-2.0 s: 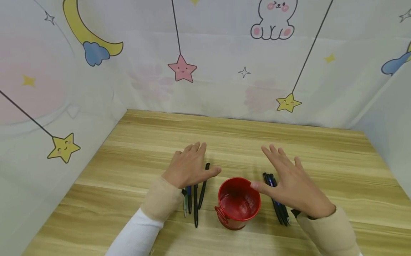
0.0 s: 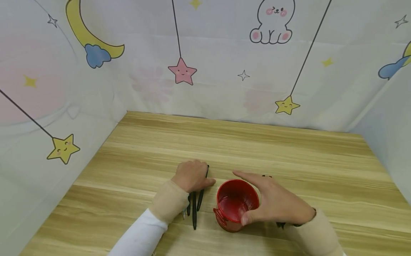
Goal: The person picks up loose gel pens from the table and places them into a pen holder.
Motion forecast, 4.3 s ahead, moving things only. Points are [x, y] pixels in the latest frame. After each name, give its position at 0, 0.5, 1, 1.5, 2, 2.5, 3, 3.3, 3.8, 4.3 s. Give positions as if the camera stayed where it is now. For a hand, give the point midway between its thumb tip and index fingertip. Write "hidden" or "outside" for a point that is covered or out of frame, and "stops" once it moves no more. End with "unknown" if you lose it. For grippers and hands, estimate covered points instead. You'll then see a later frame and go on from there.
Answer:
black gel pen: [202, 190] [202, 190] [203, 187] [207, 177] [211, 170] [212, 165] [212, 161] [212, 159] stops
left hand: [203, 179] [202, 178] [204, 175] [210, 162] [213, 155] [212, 151] [211, 147] [211, 145] stops
right hand: [230, 192] [229, 199] stops

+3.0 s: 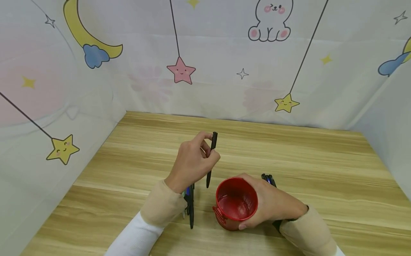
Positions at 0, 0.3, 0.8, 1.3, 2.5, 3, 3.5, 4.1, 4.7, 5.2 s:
black gel pen: [211, 160] [211, 158] [211, 157] [210, 156] [213, 157] [214, 157] [216, 159] [223, 175] [232, 198] [232, 198]

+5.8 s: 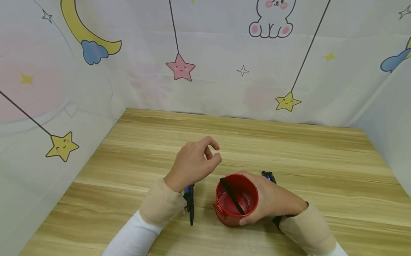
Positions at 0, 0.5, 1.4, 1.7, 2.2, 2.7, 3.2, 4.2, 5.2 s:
black gel pen: [192, 201] [192, 201] [192, 201] [192, 201] [192, 201] [192, 201] [192, 201] [192, 201] [196, 193]
left hand: [214, 153] [214, 154] [209, 157] [208, 158] [206, 161] [202, 167] [200, 169] [193, 175] [200, 173]

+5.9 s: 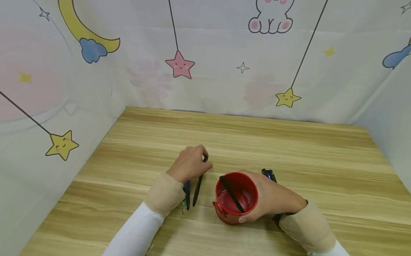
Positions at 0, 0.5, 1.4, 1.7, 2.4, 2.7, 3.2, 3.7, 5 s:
black gel pen: [200, 181] [203, 175] [204, 168] [204, 167] [206, 161] [206, 159] [208, 158] [208, 155] [208, 148]
left hand: [204, 160] [207, 153] [208, 148] [207, 146] [206, 141] [206, 139] [206, 138] [204, 134] [198, 127]

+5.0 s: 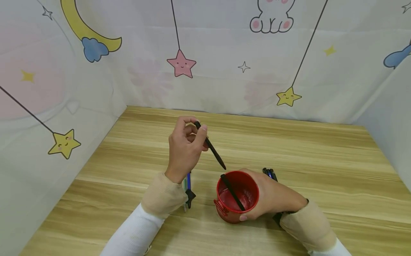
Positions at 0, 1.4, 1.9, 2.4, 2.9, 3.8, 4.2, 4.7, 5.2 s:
black gel pen: [211, 146] [218, 152] [221, 157] [230, 195] stops
left hand: [200, 125] [210, 131] [214, 137] [223, 147] [221, 147] [216, 149] [215, 150] stops

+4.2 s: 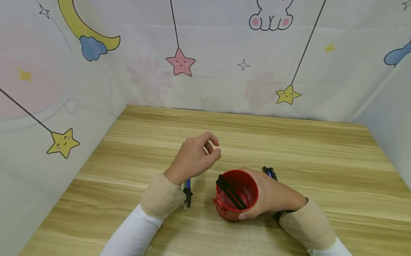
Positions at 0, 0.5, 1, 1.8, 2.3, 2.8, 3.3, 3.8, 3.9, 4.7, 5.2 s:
left hand: [215, 149] [214, 149] [212, 150] [211, 151] [207, 151] [206, 152] [203, 154] [197, 161] [197, 162] [196, 163] [194, 167]

